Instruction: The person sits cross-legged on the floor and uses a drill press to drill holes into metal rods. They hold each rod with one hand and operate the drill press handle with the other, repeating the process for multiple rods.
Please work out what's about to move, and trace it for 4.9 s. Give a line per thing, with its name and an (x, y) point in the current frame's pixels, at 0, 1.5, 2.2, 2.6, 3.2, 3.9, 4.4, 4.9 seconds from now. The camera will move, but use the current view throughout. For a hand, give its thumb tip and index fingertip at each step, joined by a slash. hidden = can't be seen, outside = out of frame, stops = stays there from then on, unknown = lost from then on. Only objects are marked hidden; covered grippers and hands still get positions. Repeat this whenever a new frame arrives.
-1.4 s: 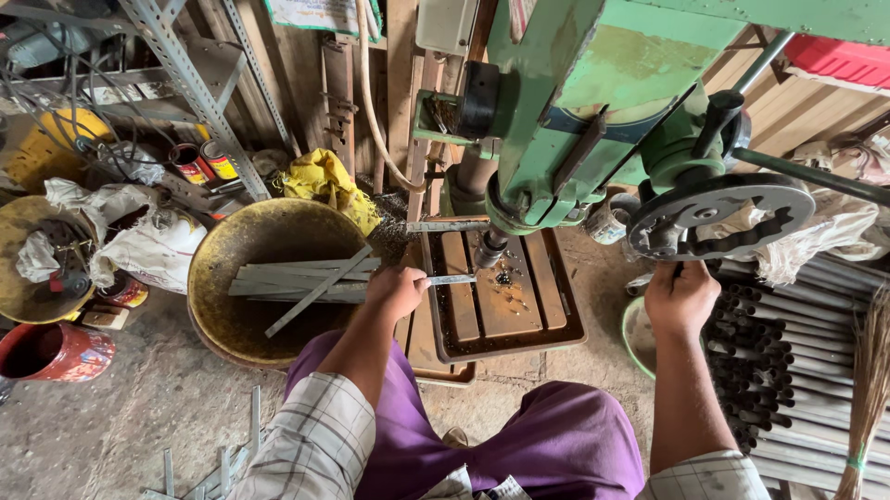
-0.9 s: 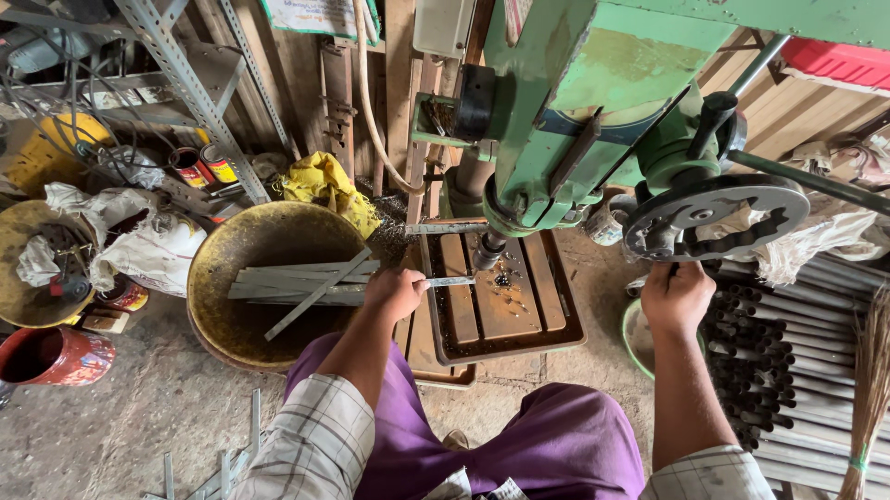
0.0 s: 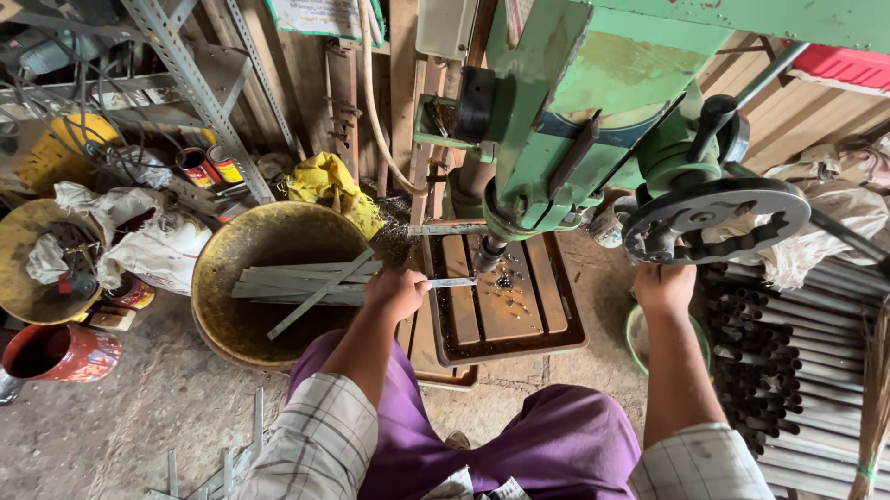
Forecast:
left hand: (427, 284)/(427, 286) (400, 292)/(401, 278) (421, 280)/(405, 277) (421, 281)/(404, 277) (422, 280)/(405, 279) (433, 288)/(425, 284) stops
right hand: (655, 253)/(653, 239) (666, 276)/(682, 289) (663, 274)/(679, 287) (663, 272)/(677, 287) (657, 258)/(667, 277) (670, 253)/(668, 266) (669, 251)/(668, 269) (667, 250)/(664, 263)

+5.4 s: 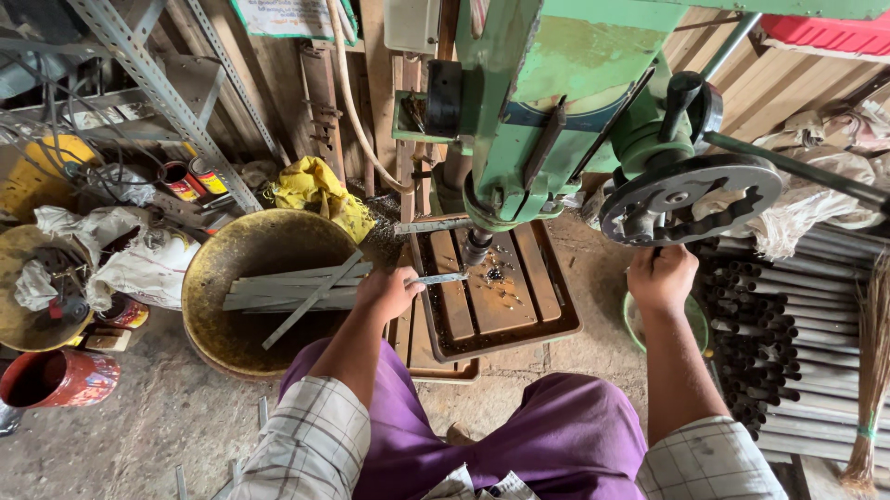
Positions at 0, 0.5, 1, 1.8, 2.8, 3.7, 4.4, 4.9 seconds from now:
flat grey metal strip: (399, 283) (398, 287) (313, 323) hidden hidden hidden hidden hidden
flat grey metal strip: (313, 300) (313, 300) (313, 300) (285, 301) (404, 282) stops
drill press feed handle with black wheel: (683, 199) (687, 199) (697, 183) (717, 215) (680, 196) (685, 198) (677, 195) (672, 193)
left hand: (423, 285)/(415, 284) (423, 288)/(414, 286) (330, 321)/(322, 316) (307, 296)/(307, 289) (420, 285)/(419, 275) stops
right hand: (649, 236)/(649, 249) (664, 254)/(672, 265) (682, 251)/(694, 264) (672, 260)/(685, 286) (654, 258)/(673, 265) (653, 257)/(673, 266) (660, 235)/(662, 250) (654, 236)/(657, 245)

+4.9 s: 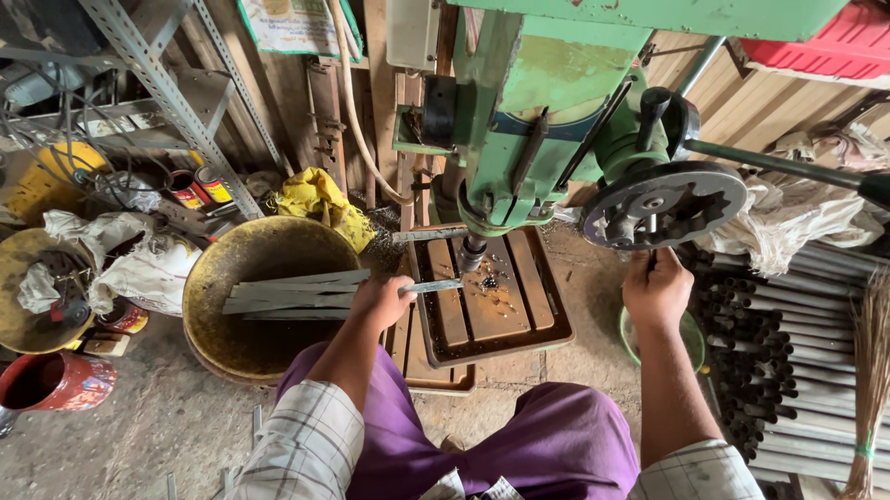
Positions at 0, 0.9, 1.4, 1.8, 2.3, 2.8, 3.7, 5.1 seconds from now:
flat grey metal strip: (394, 290) (391, 291) (392, 292) (387, 293) (350, 279) (372, 259) (389, 286) (391, 291)
drill press feed handle with black wheel: (658, 204) (671, 204) (690, 211) (664, 198) (656, 195) (660, 200) (670, 210) (671, 212)
left hand: (414, 295)/(412, 284) (413, 294)/(412, 287) (413, 295)/(410, 288) (410, 301)/(407, 293) (360, 267)/(360, 269) (383, 264)/(387, 271) (414, 281)/(403, 282) (419, 288)/(409, 288)
right hand: (641, 246)/(644, 255) (641, 244)/(639, 252) (635, 251)/(632, 254) (657, 267)/(672, 276) (651, 266)/(666, 272) (650, 269)/(666, 276) (649, 271)/(662, 277) (642, 269)/(660, 276)

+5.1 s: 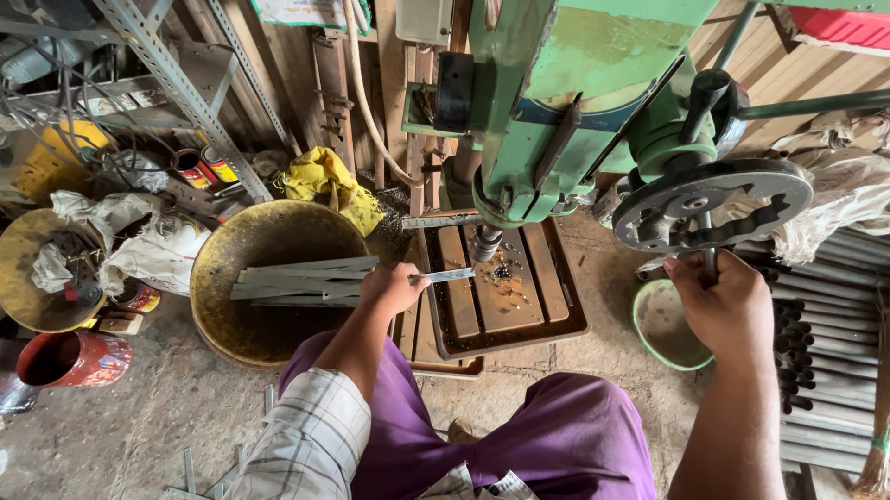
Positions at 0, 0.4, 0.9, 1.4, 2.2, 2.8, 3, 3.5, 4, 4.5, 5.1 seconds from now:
flat grey metal strip: (400, 283) (401, 282) (400, 284) (398, 281) (397, 281) (392, 281) (380, 285) hidden hidden hidden hidden
flat grey metal strip: hidden hidden hidden hidden hidden hidden hidden (315, 304) (309, 302) (362, 281) (398, 283)
drill press feed handle with black wheel: (702, 204) (702, 203) (694, 197) (693, 195) (704, 197) (709, 188) (689, 190) (714, 190) (729, 213) (720, 202) (697, 198)
left hand: (429, 280)/(418, 280) (429, 281)/(418, 280) (426, 284)/(418, 278) (423, 283)/(420, 278) (422, 285)/(418, 281) (418, 284)/(414, 279) (406, 285)/(399, 281) (262, 334)/(258, 328) (326, 303)/(329, 301) (390, 278)/(394, 273) (430, 271)/(424, 274)
right hand: (669, 264)/(687, 272) (658, 255)/(672, 269) (668, 239)/(665, 249) (662, 232)/(659, 248) (662, 234)/(658, 248) (666, 242)/(671, 257) (709, 255)/(709, 264) (710, 252)/(716, 266) (697, 262)/(715, 291) (676, 267)/(700, 282) (669, 263)/(692, 271)

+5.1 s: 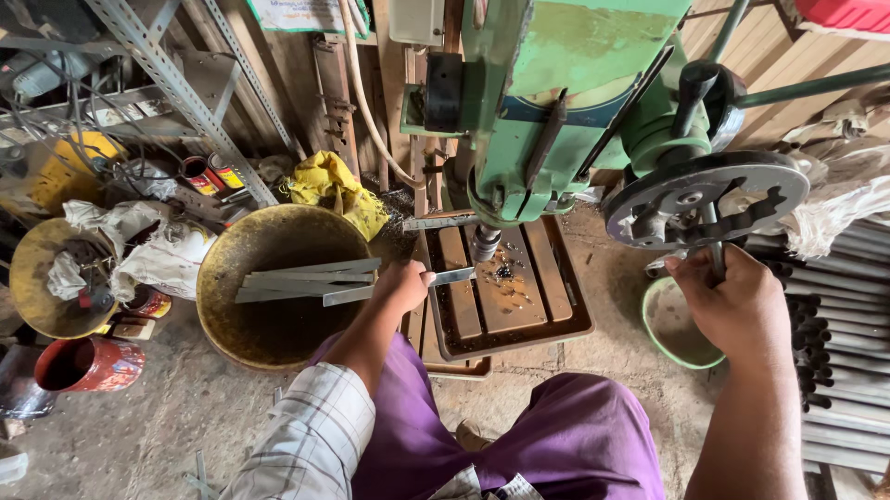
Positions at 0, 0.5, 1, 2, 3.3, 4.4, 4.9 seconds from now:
flat grey metal strip: (399, 286) (400, 287) (400, 286) (398, 288) (395, 286) (378, 254) (393, 294)
drill press feed handle with black wheel: (698, 199) (701, 202) (700, 200) (688, 192) (689, 191) (681, 187) (687, 195)
left hand: (432, 274)/(426, 277) (435, 274)/(427, 277) (434, 274)/(427, 277) (419, 291)/(416, 282) (416, 290)/(408, 291) (377, 265)/(389, 250) (425, 292)/(412, 284)
right hand: (670, 265)/(695, 274) (666, 265)/(693, 275) (658, 244)/(672, 262) (663, 238)/(665, 246) (677, 255)/(686, 265) (665, 263)/(684, 270) (662, 263)/(681, 269)

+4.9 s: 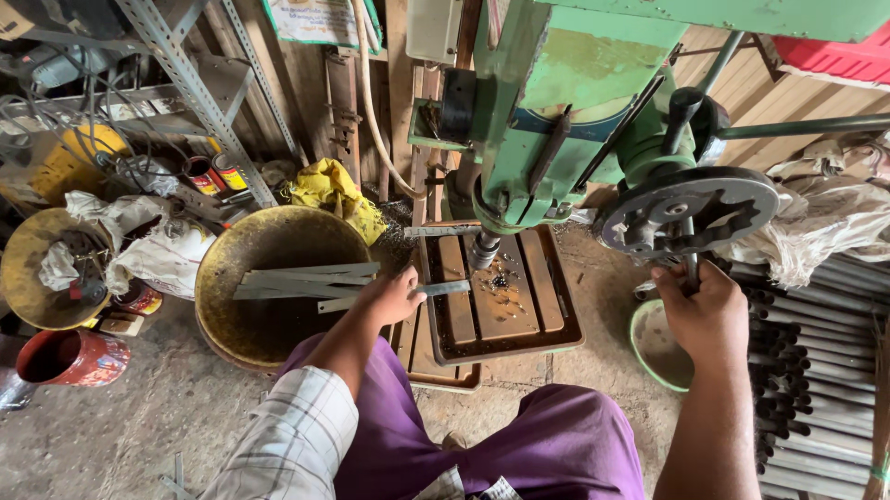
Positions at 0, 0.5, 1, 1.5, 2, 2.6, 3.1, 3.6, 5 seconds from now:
left hand: (425, 295)/(413, 288) (425, 289)/(416, 282) (425, 289)/(418, 283) (426, 289)/(418, 284) (426, 290)/(418, 285) (424, 294)/(419, 281) (422, 294)/(419, 281) (418, 293)/(411, 288) (246, 406)/(232, 402)
right hand: (656, 274)/(674, 281) (656, 271)/(673, 281) (654, 271)/(672, 282) (648, 266)/(662, 281) (648, 267)/(665, 285) (662, 251)/(665, 270) (653, 246)/(655, 261) (652, 250)/(652, 255) (678, 266)/(683, 287)

